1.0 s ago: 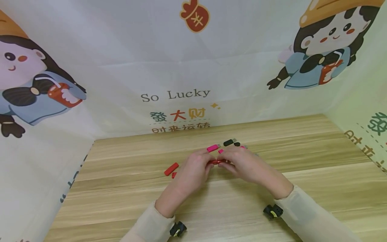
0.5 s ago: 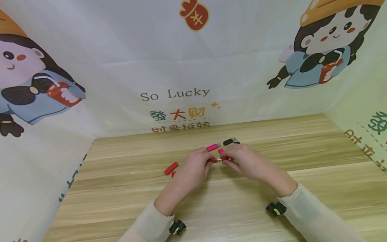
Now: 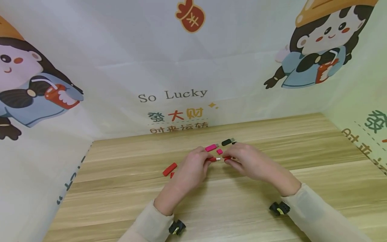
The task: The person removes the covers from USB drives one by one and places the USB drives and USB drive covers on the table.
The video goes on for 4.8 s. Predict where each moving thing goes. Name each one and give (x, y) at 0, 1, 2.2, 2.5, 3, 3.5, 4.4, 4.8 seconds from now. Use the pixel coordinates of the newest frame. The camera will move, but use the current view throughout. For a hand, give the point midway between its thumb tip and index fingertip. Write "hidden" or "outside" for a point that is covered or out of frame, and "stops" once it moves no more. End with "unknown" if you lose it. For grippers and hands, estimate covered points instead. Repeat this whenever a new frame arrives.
red USB drive: (212, 159) (213, 157) (220, 158) stops
red USB drive cover: (227, 158) (234, 158) (236, 160) stops
right hand: (217, 157) (223, 157) stops

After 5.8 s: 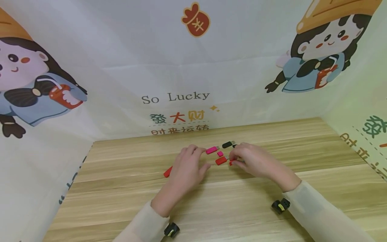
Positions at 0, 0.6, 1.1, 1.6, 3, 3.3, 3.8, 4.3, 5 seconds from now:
left hand: (203, 154) (199, 157) (196, 158) (192, 158) (180, 152) (174, 153) (170, 164) (167, 167) (167, 166)

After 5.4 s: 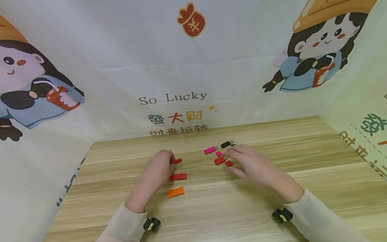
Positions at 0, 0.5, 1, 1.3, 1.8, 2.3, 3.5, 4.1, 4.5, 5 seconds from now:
red USB drive: (174, 162) (185, 159) (197, 160) (204, 160) (210, 161) (211, 162) stops
red USB drive cover: (179, 161) (190, 158) (202, 159) (209, 159) (215, 161) (217, 161) (218, 163) stops
left hand: (171, 162) (181, 159) (191, 159) (198, 159) (204, 160) (206, 160) (208, 162) stops
right hand: (218, 158) (215, 157) (213, 156) (212, 157) (209, 158) (209, 159) (210, 162) stops

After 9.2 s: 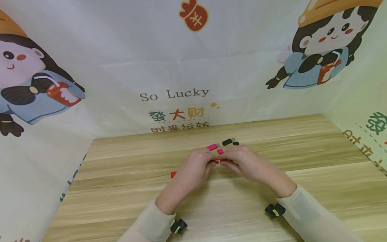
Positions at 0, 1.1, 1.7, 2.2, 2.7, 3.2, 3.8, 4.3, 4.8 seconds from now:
red USB drive: (214, 161) (210, 158) (209, 156) (205, 153) (199, 150) (196, 150) stops
left hand: (211, 159) (207, 156) (205, 155) (201, 152) (195, 149) (192, 147) stops

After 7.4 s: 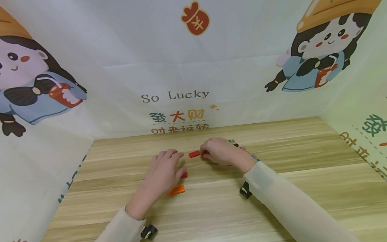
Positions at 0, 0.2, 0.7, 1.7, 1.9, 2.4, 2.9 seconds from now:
right hand: (197, 155) (197, 155) (197, 155) (196, 151) (197, 150) (200, 149) (205, 152)

